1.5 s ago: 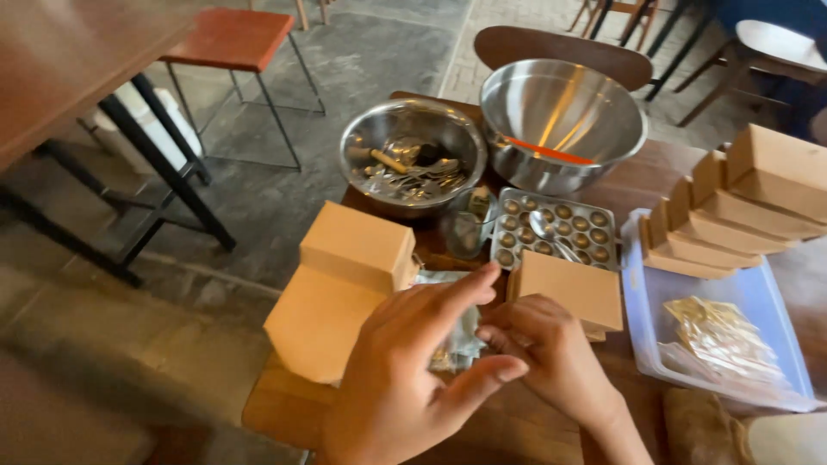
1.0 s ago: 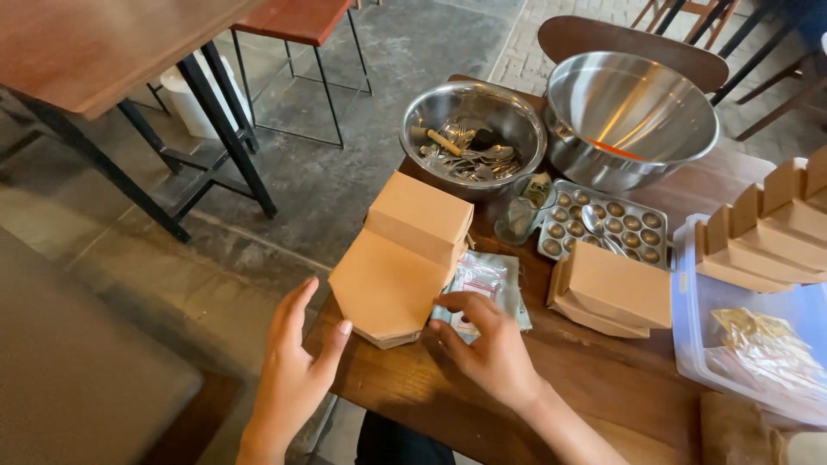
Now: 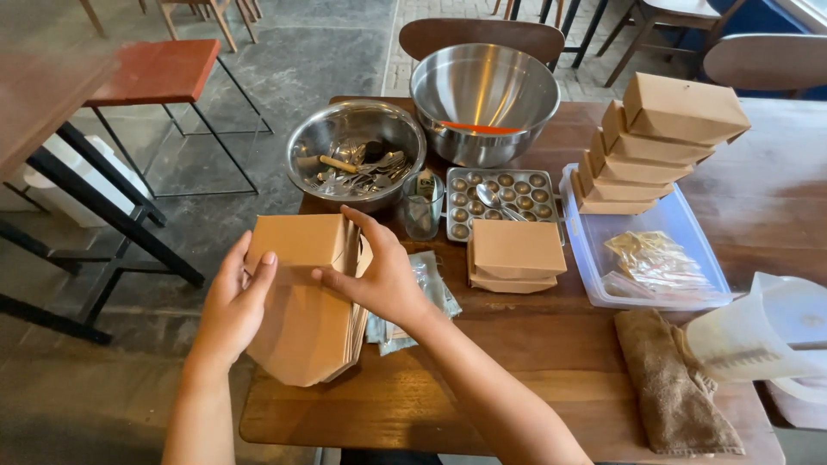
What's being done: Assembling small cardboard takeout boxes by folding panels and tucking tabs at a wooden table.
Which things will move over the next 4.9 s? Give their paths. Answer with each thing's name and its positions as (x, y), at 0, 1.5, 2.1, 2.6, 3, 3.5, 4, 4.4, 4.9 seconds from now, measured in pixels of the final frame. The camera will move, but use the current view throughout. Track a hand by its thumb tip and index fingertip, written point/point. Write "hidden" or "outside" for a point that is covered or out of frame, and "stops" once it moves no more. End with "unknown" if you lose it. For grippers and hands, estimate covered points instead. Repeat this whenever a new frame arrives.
kraft cardboard takeout box: hidden hidden hidden hidden hidden hidden hidden (464, 399) (463, 352)
small bunch of nested kraft boxes: (301, 291) (313, 309) (430, 339) (488, 341) (489, 333) (484, 357) (498, 385) (504, 389) (665, 390)
left hand: (275, 258)/(249, 236) (300, 328)/(247, 234) (449, 412)/(370, 277) (493, 358)/(469, 280) (488, 366)/(458, 278) (485, 440)/(475, 326) (501, 462)/(495, 361) (478, 464)/(464, 360) (513, 387)/(482, 305)
right hand: (315, 273)/(345, 202) (336, 312)/(326, 321) (449, 361)/(448, 377) (512, 364)/(510, 384) (522, 377)/(515, 391) (523, 355)/(513, 374) (522, 333)/(494, 343) (527, 329)/(519, 345) (561, 326)/(543, 335)

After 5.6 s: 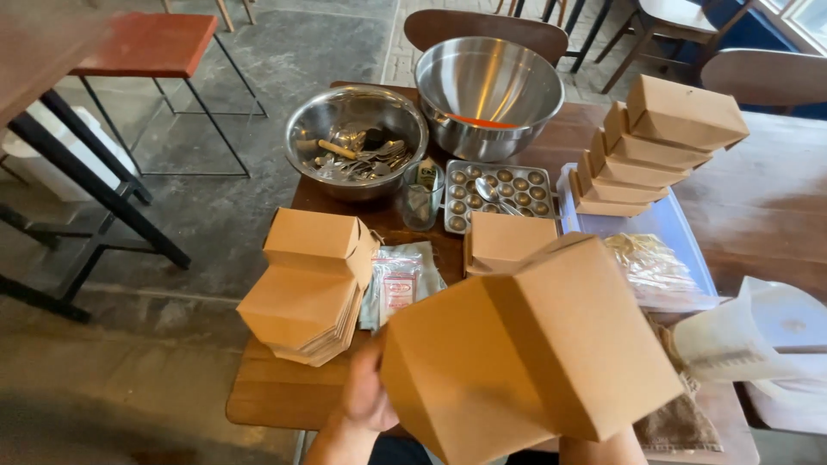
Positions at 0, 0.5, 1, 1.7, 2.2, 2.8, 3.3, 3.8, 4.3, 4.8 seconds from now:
kraft cardboard takeout box: (467, 370) (468, 394) (468, 394) (479, 384) (535, 345) (561, 256) (585, 223) (604, 202) (623, 217) (631, 213)
small bunch of nested kraft boxes: (523, 351) (312, 277) (307, 268) stops
left hand: (398, 319)/(444, 324) (242, 331)/(243, 311) (270, 304)/(236, 290) outside/(443, 360) (412, 346)/(405, 288) (497, 249)/(485, 221) (528, 205)/(522, 162) (502, 209)/(521, 203) (525, 259)/(545, 245) (569, 252)/(560, 253)
right hand: (527, 261)/(498, 279) (414, 185)/(376, 191) (347, 233)/(362, 207) (522, 445)/(492, 331) (624, 391)/(523, 288) (598, 268)/(579, 215) (599, 229)/(574, 170) (606, 249)/(595, 214) (605, 241)/(598, 245) (606, 261)/(592, 253)

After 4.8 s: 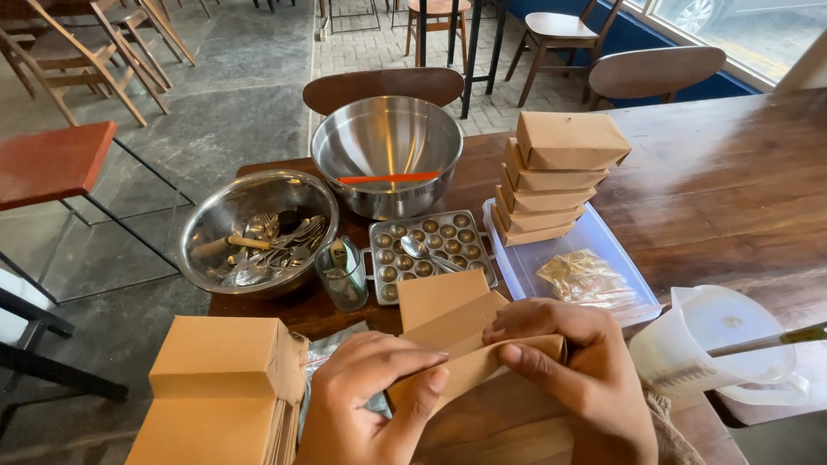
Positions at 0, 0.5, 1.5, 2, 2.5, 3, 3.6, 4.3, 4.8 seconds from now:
kraft cardboard takeout box: (468, 351) (457, 352) (451, 363) (456, 364) (472, 354) (423, 308) (410, 304) (464, 322) (451, 335)
left hand: (446, 371)/(448, 360) (478, 386)/(470, 391) (417, 351)/(437, 350) (402, 311)/(395, 263) (434, 364)/(407, 252) (360, 280)/(346, 321) (343, 277)/(334, 323) (425, 296)/(423, 273) (413, 305)/(400, 250)
right hand: (504, 349)/(491, 338) (495, 405)/(492, 383) (504, 335)/(486, 328) (539, 318)/(505, 256) (548, 262)/(523, 243) (576, 357)/(599, 277) (417, 411)/(417, 400) (574, 286)/(568, 286) (565, 304)/(566, 305)

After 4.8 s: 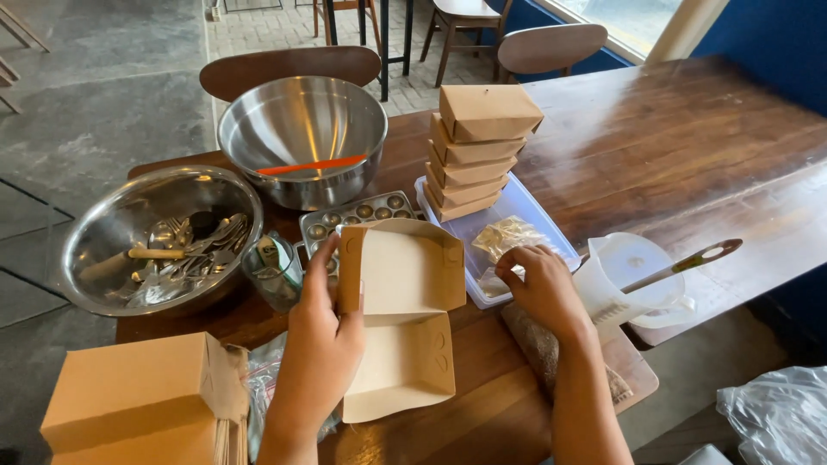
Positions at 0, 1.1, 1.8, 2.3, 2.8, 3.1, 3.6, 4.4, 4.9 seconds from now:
kraft cardboard takeout box: (401, 316) (360, 279) (354, 284) (380, 309) (436, 262) (430, 244) (405, 247) (356, 290) (353, 255)
small clear plastic packet: (498, 278) (367, 322) (374, 321) (415, 347) (441, 319) (428, 311) hidden hidden hidden
left hand: (358, 293)/(336, 238) (305, 267)/(219, 247) (288, 275)/(192, 250) (315, 289)/(241, 236) (413, 450)/(345, 242) (411, 352)/(351, 227) (332, 320)/(344, 264) (276, 298)/(317, 252) (400, 359)/(265, 285)
right hand: (502, 270)/(503, 271) (392, 286)/(397, 279) (411, 289)/(423, 269) (416, 256)/(426, 182) (483, 211)/(494, 162) (490, 212)/(503, 157) (472, 277)/(485, 173) (424, 340)/(421, 246) (413, 316)/(447, 220)

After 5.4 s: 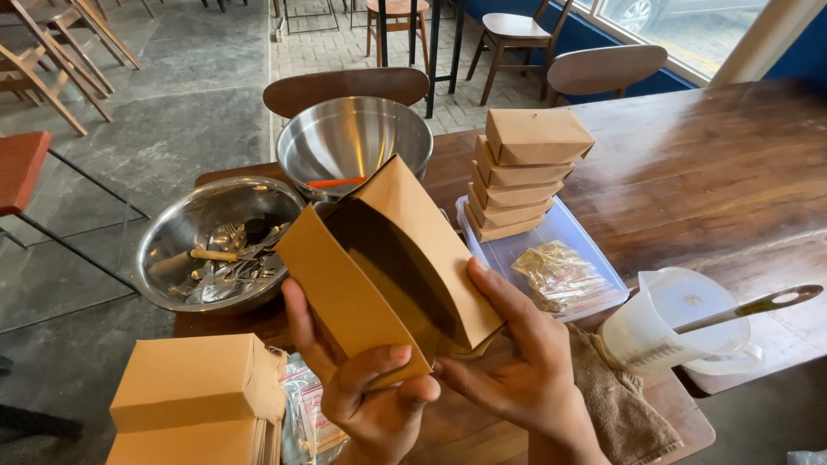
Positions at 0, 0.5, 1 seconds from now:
kraft cardboard takeout box: (388, 271) (399, 257) (383, 267)
left hand: (423, 388)/(408, 360) (441, 346)/(430, 329) (394, 349)/(383, 302)
right hand: (435, 361)/(484, 270) (443, 336)/(480, 269) (426, 369)/(453, 285)

